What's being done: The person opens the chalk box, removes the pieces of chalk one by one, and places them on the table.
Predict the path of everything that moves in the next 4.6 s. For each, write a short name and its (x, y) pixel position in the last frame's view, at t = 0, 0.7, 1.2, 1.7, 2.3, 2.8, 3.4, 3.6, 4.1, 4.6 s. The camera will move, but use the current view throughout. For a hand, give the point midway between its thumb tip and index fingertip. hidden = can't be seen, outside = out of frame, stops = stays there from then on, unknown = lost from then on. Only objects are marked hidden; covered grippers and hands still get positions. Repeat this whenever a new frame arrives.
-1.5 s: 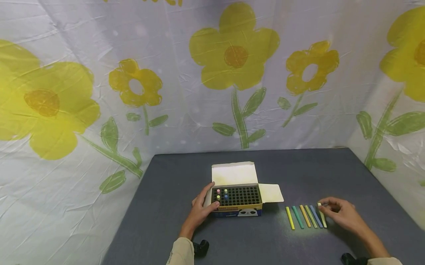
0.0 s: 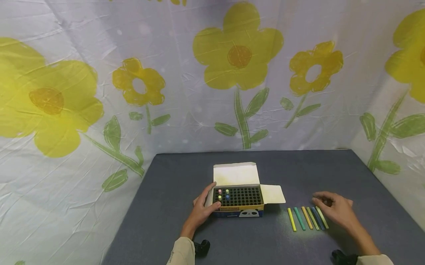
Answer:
blue chalk stick: (228, 197) (228, 197) (228, 197) (228, 197) (228, 197) (228, 197) (228, 196) (228, 195) (229, 193) (235, 189)
right hand: (307, 197) (286, 185) (262, 185) (240, 190) (226, 196) (224, 198) (223, 196) (223, 196) (225, 191) (233, 183)

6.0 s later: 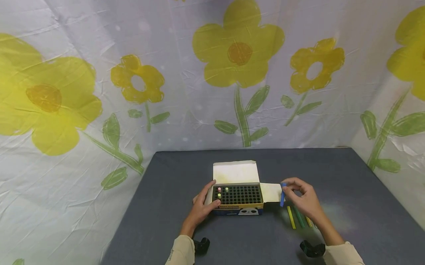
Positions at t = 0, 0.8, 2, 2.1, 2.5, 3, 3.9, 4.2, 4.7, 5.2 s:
blue chalk stick: (283, 195) (318, 205) (326, 214) stops
right hand: (279, 185) (311, 193) (315, 203) (315, 204) (315, 197) (298, 184) (255, 181) (243, 183) (227, 188) (224, 188)

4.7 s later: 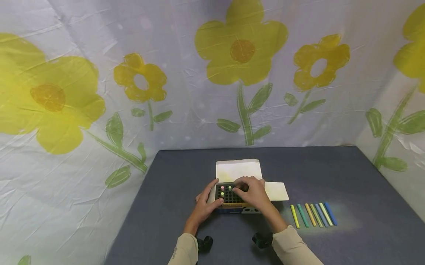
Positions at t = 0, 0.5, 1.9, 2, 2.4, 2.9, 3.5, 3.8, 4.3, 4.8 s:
pale green chalk stick: (230, 188) (230, 188) (229, 186) (229, 186) (231, 184) (235, 183) (253, 188) (265, 188) (286, 194) (310, 200)
right hand: (230, 187) (226, 186) (225, 185) (225, 185) (225, 180) (231, 177) (249, 178) (260, 179) (281, 185) (304, 191)

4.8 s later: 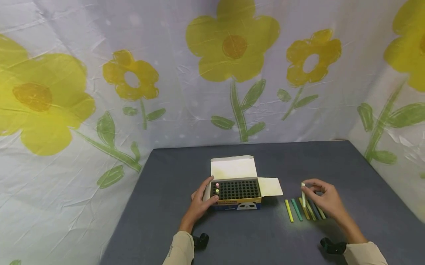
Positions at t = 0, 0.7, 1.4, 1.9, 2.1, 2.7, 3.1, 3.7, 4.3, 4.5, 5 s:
pale green chalk stick: (303, 195) (330, 206) stops
right hand: (298, 186) (319, 195) (319, 197) (318, 192) (311, 187) (273, 179) (251, 179) (221, 191) (215, 191) stops

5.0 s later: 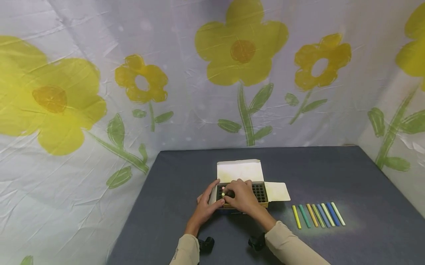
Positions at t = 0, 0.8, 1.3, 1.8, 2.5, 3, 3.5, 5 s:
pale yellow chalk stick: (223, 194) (223, 193) (225, 188) (237, 186) (255, 189) (266, 191) (281, 195) (334, 205)
right hand: (220, 194) (218, 193) (221, 184) (233, 179) (251, 182) (261, 183) (275, 186) (325, 194)

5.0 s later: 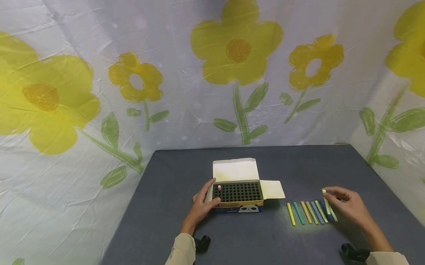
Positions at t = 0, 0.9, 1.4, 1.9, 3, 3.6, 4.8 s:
pale yellow chalk stick: (327, 202) (337, 209) stops
right hand: (318, 192) (326, 199) (326, 198) (322, 191) (289, 181) (273, 183) (240, 182)

